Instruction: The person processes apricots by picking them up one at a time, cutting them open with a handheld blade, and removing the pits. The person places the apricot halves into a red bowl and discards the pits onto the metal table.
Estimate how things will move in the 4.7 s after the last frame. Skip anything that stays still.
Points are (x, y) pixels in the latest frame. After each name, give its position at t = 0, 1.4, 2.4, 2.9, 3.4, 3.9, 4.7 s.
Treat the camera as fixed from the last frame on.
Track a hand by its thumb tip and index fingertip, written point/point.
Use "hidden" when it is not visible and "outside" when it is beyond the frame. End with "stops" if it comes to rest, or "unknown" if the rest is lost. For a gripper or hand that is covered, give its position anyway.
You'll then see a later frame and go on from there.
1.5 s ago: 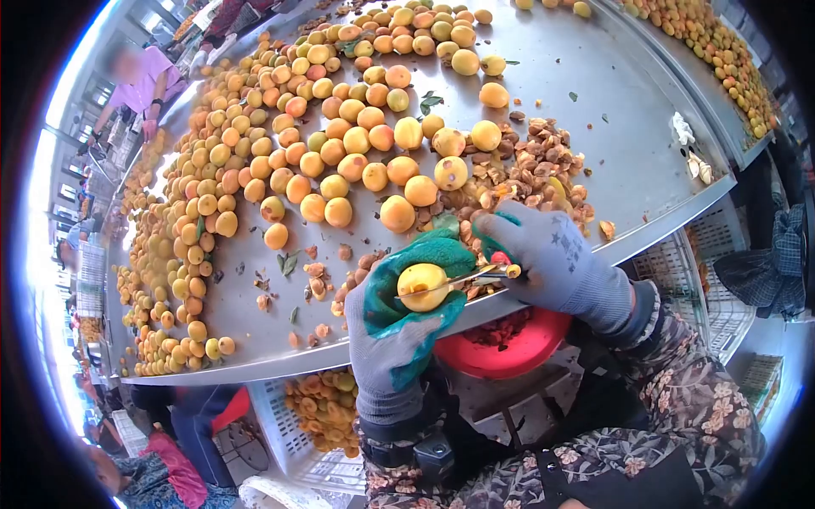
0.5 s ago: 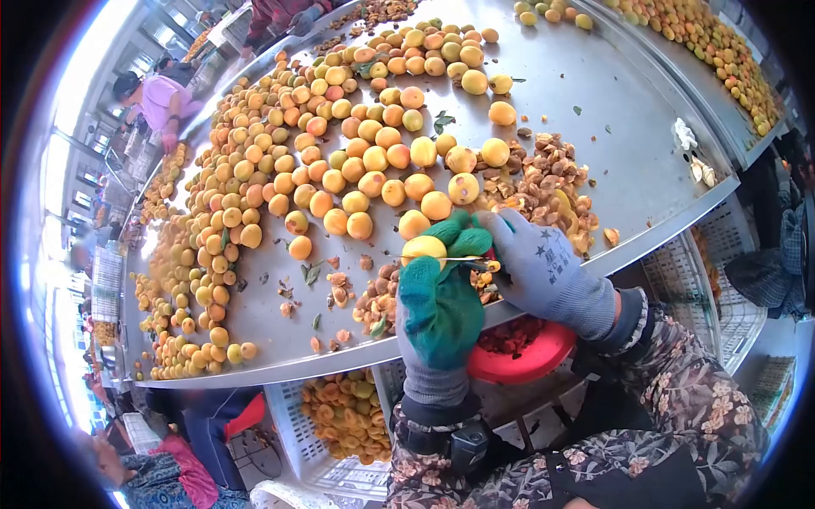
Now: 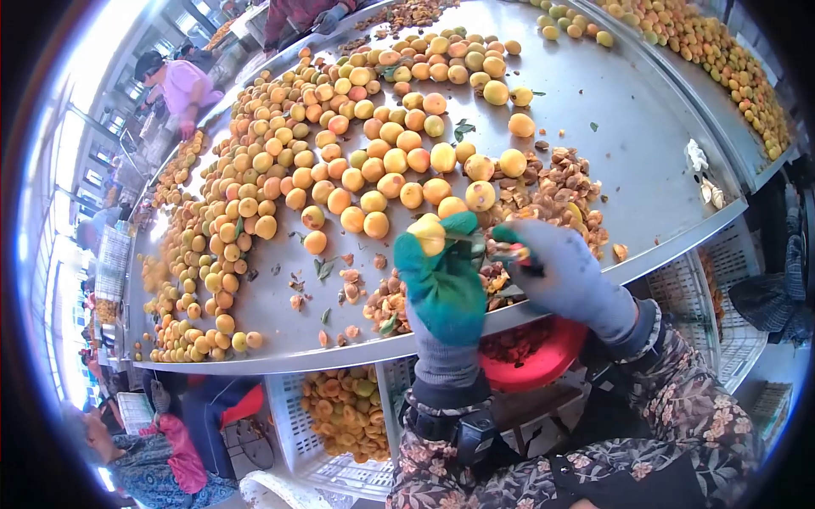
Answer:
curved knife with metal scoop and red handle: (499, 247) (555, 247) (626, 192) (604, 187) (582, 166) (568, 177) (526, 214)
yellow apricot: (428, 234) (482, 262) (495, 268) (503, 259) (499, 257) (464, 212) (431, 245)
brown apricot pit: hidden (465, 265) (491, 259) (494, 253) (497, 247) hidden hidden
left hand: (393, 252)/(437, 228) (463, 264)/(471, 231) (460, 247)/(495, 246) (491, 242)/(499, 233) (473, 227)/(508, 234) (453, 215)/(468, 218) (441, 243)/(417, 208)
right hand: (512, 261)/(506, 227) (514, 287)/(504, 236) (597, 179)/(553, 148) (567, 177)/(537, 158) (551, 150)/(530, 139) (538, 174)/(523, 167) (506, 233)/(499, 230)

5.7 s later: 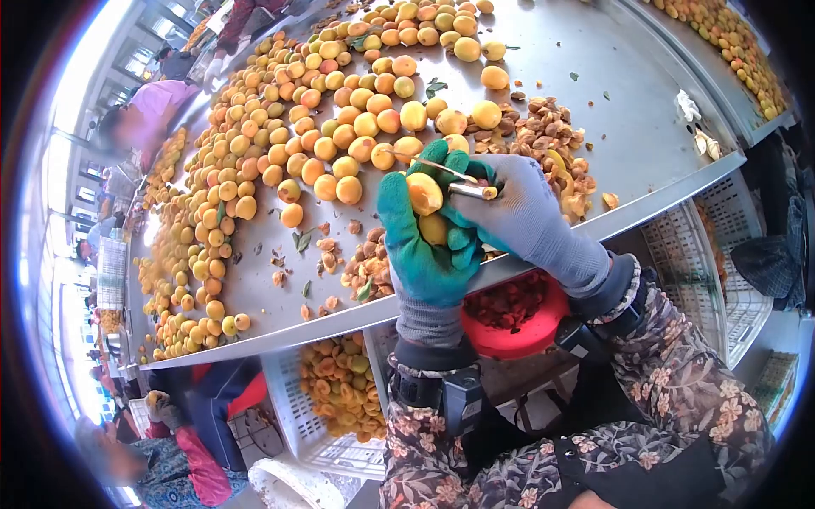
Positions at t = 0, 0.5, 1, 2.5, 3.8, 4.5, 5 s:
curved knife with metal scoop and red handle: (469, 186) (510, 129) (551, 139) (503, 166) (513, 204) (485, 214) (482, 221)
yellow apricot: (427, 204) (346, 270) hidden hidden hidden hidden hidden
greenish-yellow blemished apricot: (289, 191) (289, 191) hidden outside hidden hidden hidden
orange blushed apricot: (292, 215) (292, 215) (292, 215) hidden (492, 209) (443, 219) (449, 225)
left hand: (414, 196)/(439, 151) (344, 263)/(343, 232) (292, 214)/(259, 195) (244, 489)/(251, 470) (507, 239)/(474, 181) (480, 235)/(443, 192) (475, 235)/(445, 197)
right hand: (449, 197)/(454, 190) (493, 157)/(504, 129) (560, 159)/(553, 124) (496, 191)/(491, 168) (515, 232)/(502, 178) (493, 237)/(464, 180) (479, 237)/(462, 194)

